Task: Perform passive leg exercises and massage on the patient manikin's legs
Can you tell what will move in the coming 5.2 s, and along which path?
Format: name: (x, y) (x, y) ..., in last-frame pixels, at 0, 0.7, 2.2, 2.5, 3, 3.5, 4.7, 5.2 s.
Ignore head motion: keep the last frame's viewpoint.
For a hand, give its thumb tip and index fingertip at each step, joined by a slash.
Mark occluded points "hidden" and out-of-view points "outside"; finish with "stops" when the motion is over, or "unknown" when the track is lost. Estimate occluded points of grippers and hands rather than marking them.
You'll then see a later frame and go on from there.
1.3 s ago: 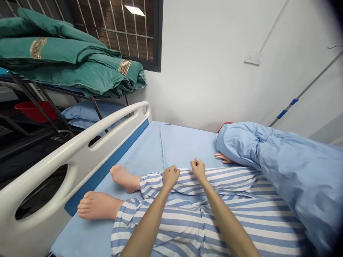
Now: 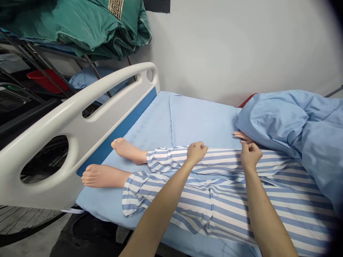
left hand: (205, 148)/(202, 151) (210, 150)/(209, 152) (167, 147)/(165, 150) (179, 143)/(178, 147) (176, 147)/(175, 151) (181, 139)/(180, 143) (192, 143)/(192, 147) (192, 147)/(192, 148)
right hand: (245, 144)/(247, 151) (254, 144)/(254, 152) (189, 148)/(193, 153) (188, 148)/(191, 153) (193, 145)/(197, 153) (192, 145)/(195, 151) (201, 144)/(202, 150) (207, 144)/(208, 150)

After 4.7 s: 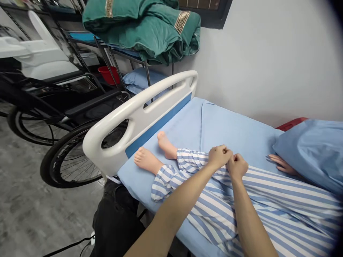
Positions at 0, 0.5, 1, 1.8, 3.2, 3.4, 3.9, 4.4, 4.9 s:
left hand: (221, 151)/(221, 154) (220, 154)/(220, 155) (228, 155)/(229, 157) (235, 158)/(235, 162) (181, 169)/(179, 173) (179, 168)/(177, 173) (189, 171)/(186, 178) (187, 175)/(185, 183) (207, 180)/(202, 188)
right hand: (229, 154)/(230, 161) (237, 156)/(236, 161) (234, 156)/(234, 162) (254, 159)/(254, 166) (221, 163)/(226, 174) (189, 170)/(195, 180) (191, 169)/(195, 180) (206, 179)/(213, 191) (213, 180)/(218, 192)

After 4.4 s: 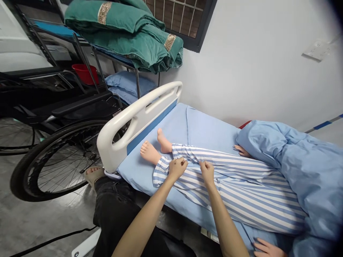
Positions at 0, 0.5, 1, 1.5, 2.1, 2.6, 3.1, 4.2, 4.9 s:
left hand: (184, 162)/(183, 168) (199, 163)/(196, 168) (199, 168)/(198, 173) (203, 166)/(201, 172) (210, 173)/(209, 179) (216, 174)/(212, 178) (218, 180)/(214, 185) (203, 173)/(200, 178) (176, 154)/(172, 159)
right hand: (199, 161)/(204, 169) (203, 162)/(207, 170) (212, 165)/(216, 174) (213, 170)/(217, 179) (216, 171)/(220, 180) (222, 177)/(224, 188) unknown

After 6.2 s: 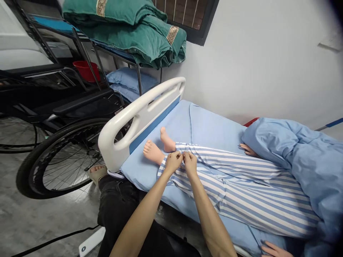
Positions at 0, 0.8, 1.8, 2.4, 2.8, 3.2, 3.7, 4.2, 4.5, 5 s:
left hand: (181, 154)/(178, 159) (190, 157)/(186, 165) (191, 162)/(187, 168) (199, 166)/(197, 173) (199, 167)/(196, 173) (211, 168)/(206, 175) (208, 169)/(204, 173) (210, 169)/(206, 173) (213, 167)/(210, 171) (210, 169)/(206, 174)
right hand: (184, 152)/(187, 160) (189, 153)/(192, 162) (201, 161)/(205, 170) (201, 162)/(206, 170) (215, 169)/(220, 178) (213, 169)/(218, 177) (214, 169)/(219, 178) (218, 173)/(222, 182) (218, 173)/(223, 183) (237, 178)/(242, 189)

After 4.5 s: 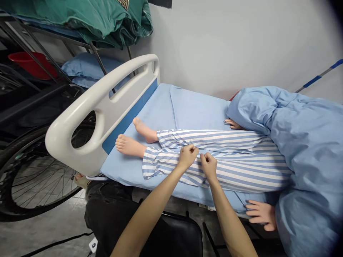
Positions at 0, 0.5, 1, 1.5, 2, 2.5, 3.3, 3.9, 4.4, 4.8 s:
left hand: (196, 150)/(193, 155) (193, 153)/(189, 158) (202, 150)/(198, 156) (203, 160)/(200, 163) (203, 162)/(199, 166) (162, 139)/(161, 141) (156, 142)/(156, 142) (154, 140)/(156, 137) (153, 141)/(154, 139) (148, 140)/(154, 138)
right hand: (202, 155)/(207, 163) (220, 155)/(225, 164) (217, 157)/(222, 165) (228, 159)/(234, 168) (242, 159)/(245, 168) (236, 159)/(240, 166) (177, 141)/(179, 142) (151, 141)/(150, 135) (150, 144)/(153, 139) (149, 145)/(151, 141)

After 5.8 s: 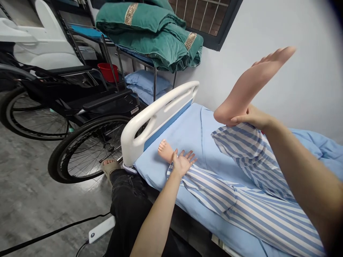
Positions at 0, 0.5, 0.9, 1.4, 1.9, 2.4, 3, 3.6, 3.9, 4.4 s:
manikin's right leg in striped pajamas: (260, 158) (227, 165) (228, 166) (226, 166) (228, 163) (230, 159) (225, 167) (224, 165) (227, 162) (239, 155)
left hand: (176, 148)/(184, 150) (178, 151)/(188, 148) (185, 152)/(188, 150) (186, 152)/(189, 150) (185, 151)/(188, 149) (178, 149)/(186, 149) (188, 153)/(189, 152) stops
right hand: (226, 121)/(222, 112) (180, 154)/(185, 151) stops

